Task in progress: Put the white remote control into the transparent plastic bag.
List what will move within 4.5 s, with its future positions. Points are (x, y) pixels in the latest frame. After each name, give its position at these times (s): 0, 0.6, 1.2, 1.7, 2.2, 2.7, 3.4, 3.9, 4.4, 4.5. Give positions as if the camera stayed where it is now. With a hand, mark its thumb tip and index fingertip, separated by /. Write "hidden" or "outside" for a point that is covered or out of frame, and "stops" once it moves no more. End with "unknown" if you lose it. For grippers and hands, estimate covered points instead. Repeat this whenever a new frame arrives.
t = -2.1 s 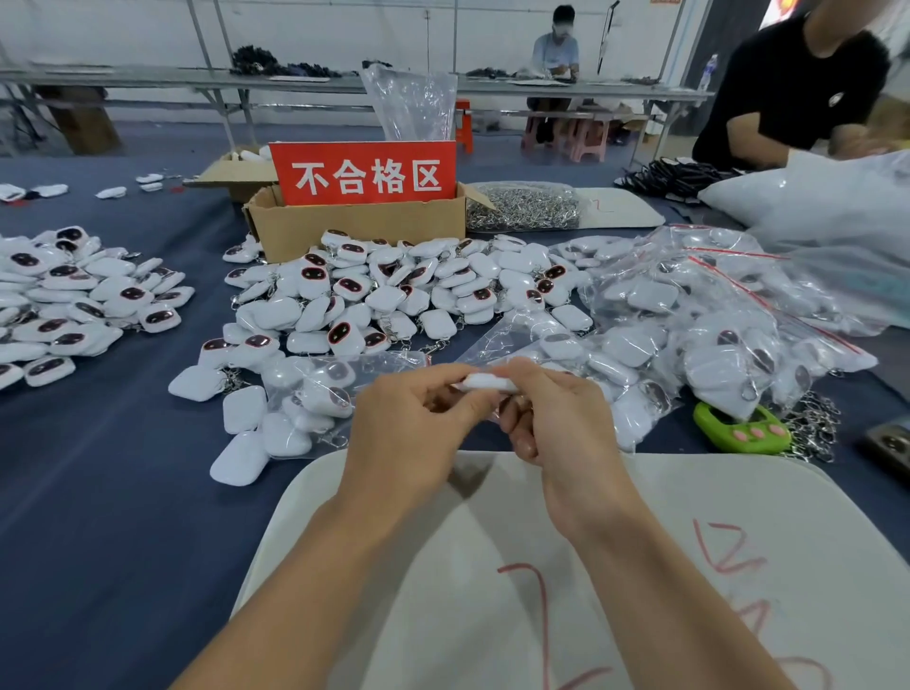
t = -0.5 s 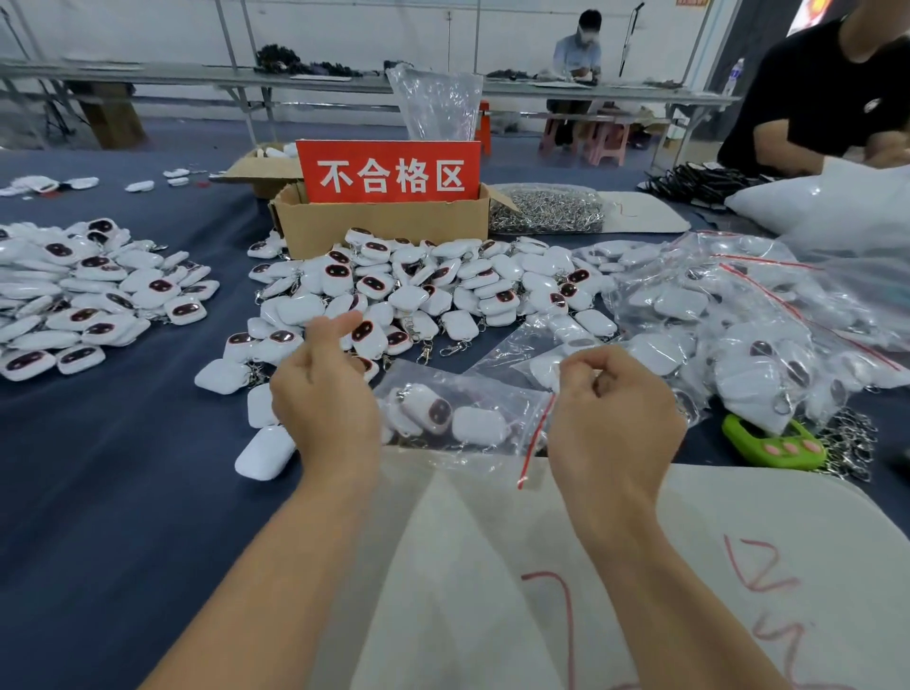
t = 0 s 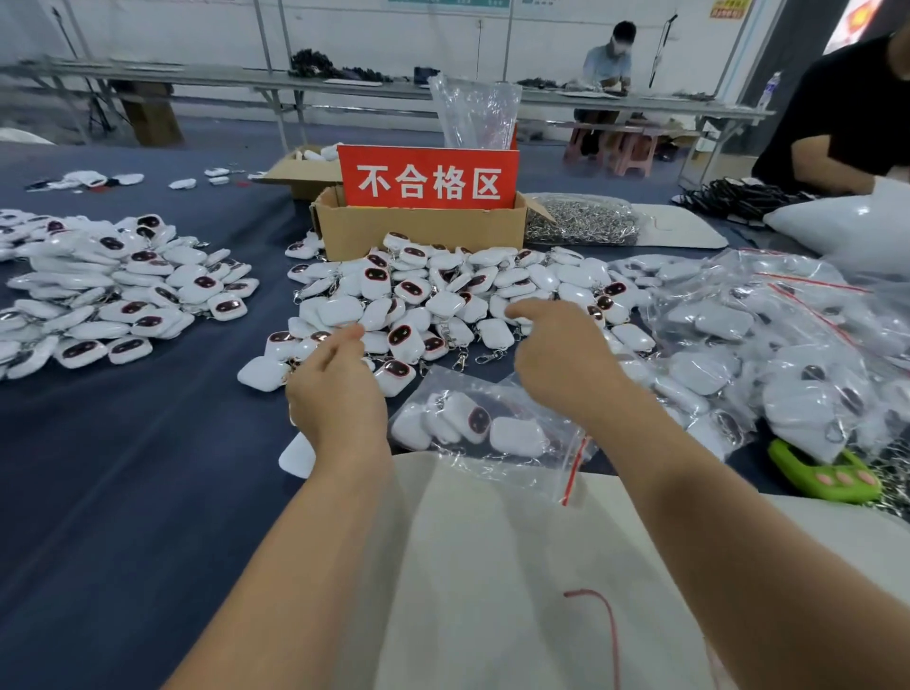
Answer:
transparent zip bag with red seal: (486, 431) (505, 441) (541, 459) stops
white remote control: (518, 437) (546, 444) (546, 443) hidden hidden hidden hidden hidden hidden hidden
white remote control: (495, 334) (497, 342) (584, 364) (579, 388) (575, 402) (573, 404) (567, 402) (575, 392) (566, 395) (556, 394)
left hand: (354, 348)/(370, 321) (465, 405)/(469, 373) (408, 373)/(445, 350) (570, 387)/(574, 363) (551, 380)/(572, 359) (571, 385)/(587, 367) (565, 385)/(576, 368) (553, 409)/(575, 369) (555, 392)/(573, 372) (533, 379)/(540, 362)
right hand: (538, 351)/(507, 315) (517, 364)/(490, 327) (609, 363)/(597, 341) (570, 405)/(577, 389) (570, 404)/(566, 399) (572, 413)/(559, 401) (560, 436)/(549, 398) (581, 403)/(580, 383) (579, 411)/(561, 361) (564, 412)/(553, 358)

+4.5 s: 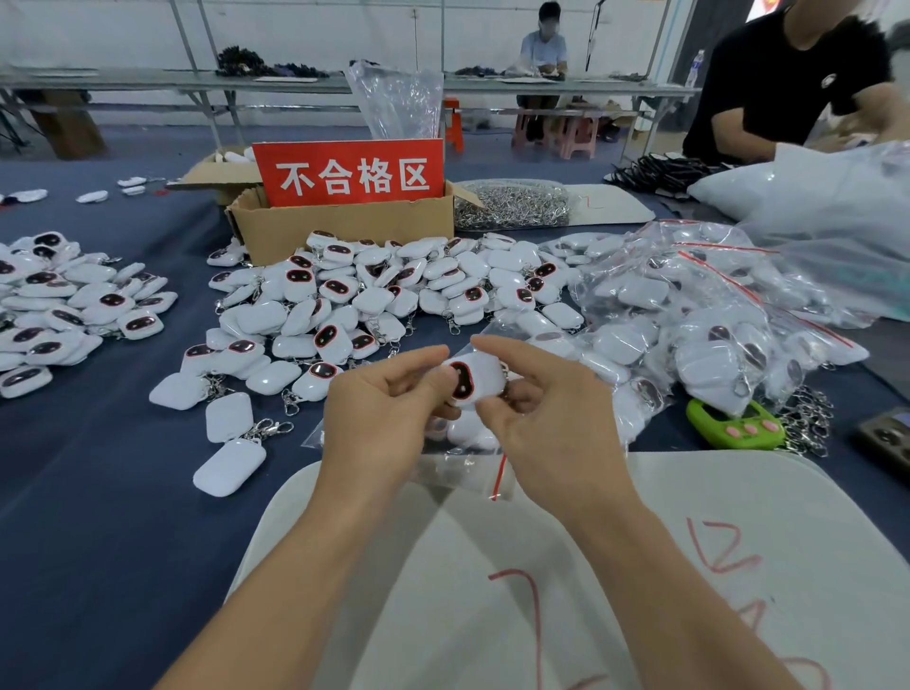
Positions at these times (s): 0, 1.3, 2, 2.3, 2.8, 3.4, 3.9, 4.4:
transparent zip bag with red seal: (458, 444) (375, 403) (286, 311) (275, 419) (294, 422) (278, 428) (289, 427) (289, 427)
white remote control: hidden hidden hidden hidden hidden (453, 329) (456, 372) (467, 387)
left hand: (450, 366)/(455, 348) (476, 397)/(485, 338) (205, 263)/(181, 190) (398, 368)/(402, 333) (414, 417)/(442, 393) (427, 375)/(430, 341) (458, 389)/(452, 342) (445, 384)/(476, 356)
right hand: (485, 396)/(467, 343) (492, 396)/(505, 403) (509, 397)/(483, 386) (484, 398)/(466, 398) (445, 327)/(464, 280) (477, 323)/(476, 345) (473, 384)/(478, 340) (468, 385)/(448, 377)

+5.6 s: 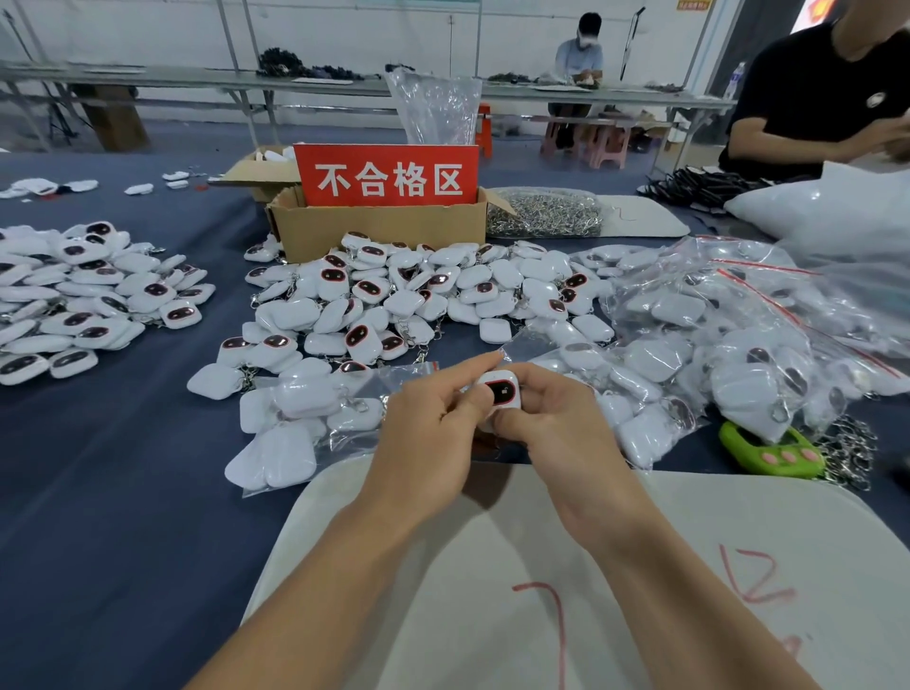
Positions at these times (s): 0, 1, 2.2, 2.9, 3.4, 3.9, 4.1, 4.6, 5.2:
transparent zip bag with red seal: (324, 424) (324, 424) (307, 428) (347, 413) (371, 409) (355, 408) (347, 420) (369, 416) (436, 437)
white remote control: (496, 396) (510, 398) (522, 377) (519, 413) (519, 383) (487, 381) hidden hidden hidden
left hand: (485, 386)/(506, 345) (507, 401)/(502, 355) (430, 358)/(436, 379) (455, 401)/(453, 418) (489, 384)/(482, 410) (460, 385)/(464, 412) (452, 382)/(457, 419) (477, 375)/(489, 408) (297, 371)/(320, 320)
right hand: (494, 427)/(473, 392) (525, 406)/(514, 392) (543, 367)/(531, 379) (528, 421)/(503, 395) (540, 400)/(523, 358) (510, 421)/(489, 414) (496, 440)/(478, 440) (480, 413)/(472, 432) (565, 395)/(537, 349)

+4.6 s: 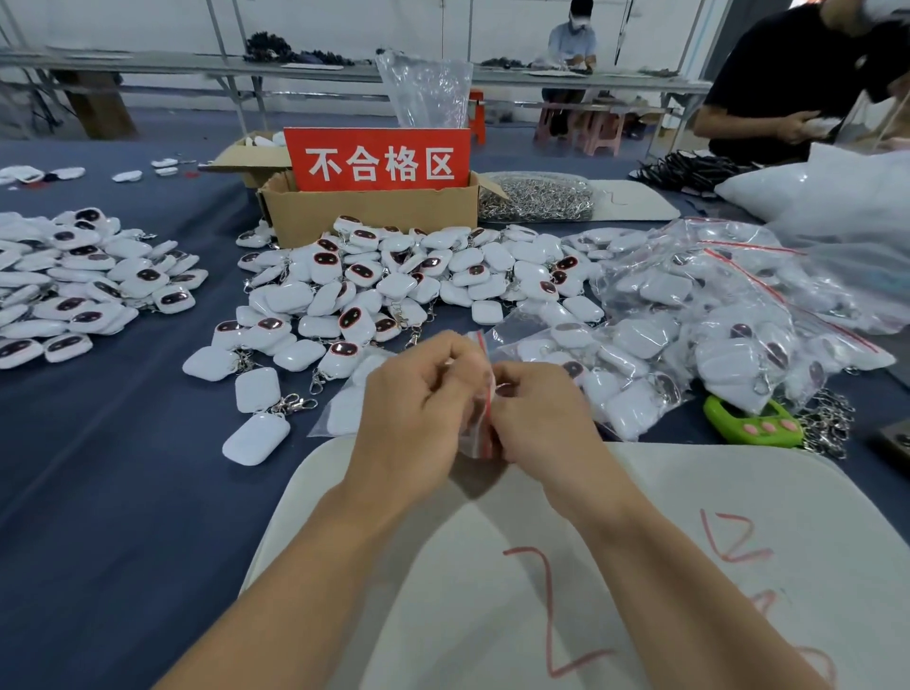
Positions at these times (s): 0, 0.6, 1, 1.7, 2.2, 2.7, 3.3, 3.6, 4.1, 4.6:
transparent zip bag with red seal: (363, 391) (428, 412) (417, 419) (471, 441) stops
white remote control: (341, 359) hidden hidden hidden (394, 313) (494, 350) (500, 363) (494, 367) (491, 367) (501, 366)
left hand: (468, 350)/(480, 382) (292, 351)/(313, 301) (343, 366)/(355, 329) (337, 371)/(353, 325) (350, 305)/(369, 265) (501, 382)/(499, 301) (487, 363)/(502, 313) (488, 352)/(500, 321) stops
right hand: (472, 389)/(464, 407) (554, 370)/(527, 325) (447, 435)/(415, 422) (486, 386)/(452, 372) (500, 362)/(477, 349) (496, 361)/(467, 324) (502, 368)/(473, 348) (497, 372)/(468, 354) (488, 394)/(464, 357) (499, 389)/(490, 344)

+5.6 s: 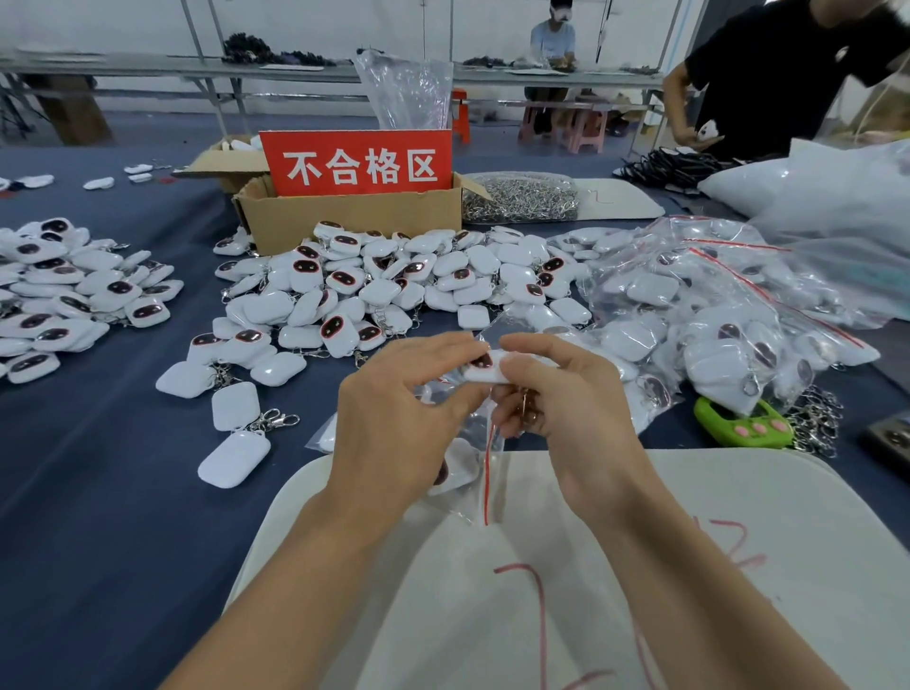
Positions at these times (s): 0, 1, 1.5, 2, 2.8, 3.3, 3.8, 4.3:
transparent zip bag with red seal: (458, 452) (398, 392) (388, 385) (456, 397) (324, 398) (305, 395) (310, 403) (310, 403)
white remote control: (492, 367) (520, 368) (516, 391) (468, 397) hidden hidden hidden hidden
white remote control: (473, 317) (473, 317) (473, 317) (473, 317) (473, 317) (434, 300) (487, 331) (493, 403)
left hand: (479, 385)/(492, 338) (520, 435)/(452, 447) (482, 409)/(460, 426) (441, 354)/(445, 381) (423, 384)/(419, 399) (428, 370)/(413, 388) (444, 351)/(436, 308) (482, 388)/(493, 382)
right hand: (500, 362)/(493, 351) (533, 357)/(531, 366) (525, 379)/(553, 402) (460, 368)/(474, 429) (482, 371)/(468, 377) (460, 323)/(443, 288) (498, 333)/(497, 296) (489, 417)/(494, 392)

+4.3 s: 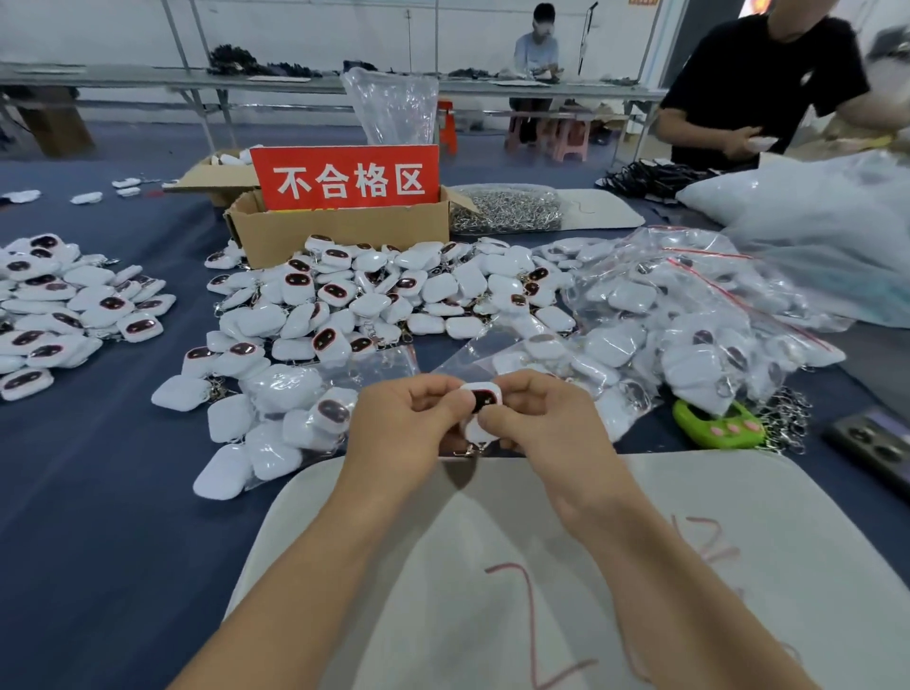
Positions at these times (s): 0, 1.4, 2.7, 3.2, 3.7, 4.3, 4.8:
transparent zip bag with red seal: (306, 413) (306, 413) (306, 413) (306, 413) (307, 408) (305, 411) (284, 405)
white remote control: (481, 410) (483, 416) (473, 393) (477, 390) (486, 383) (426, 373) hidden
left hand: (470, 395)/(481, 389) (478, 424)/(492, 395) (462, 387)/(484, 363) (453, 368)/(482, 375) (435, 375)/(407, 348) (415, 378)/(402, 310) (373, 354)/(376, 286)
right hand: (478, 423)/(481, 399) (486, 444)/(478, 409) (487, 411)/(460, 368) (486, 383)/(472, 399) (498, 385)/(482, 379) (445, 382)/(434, 369) (469, 314)/(442, 300)

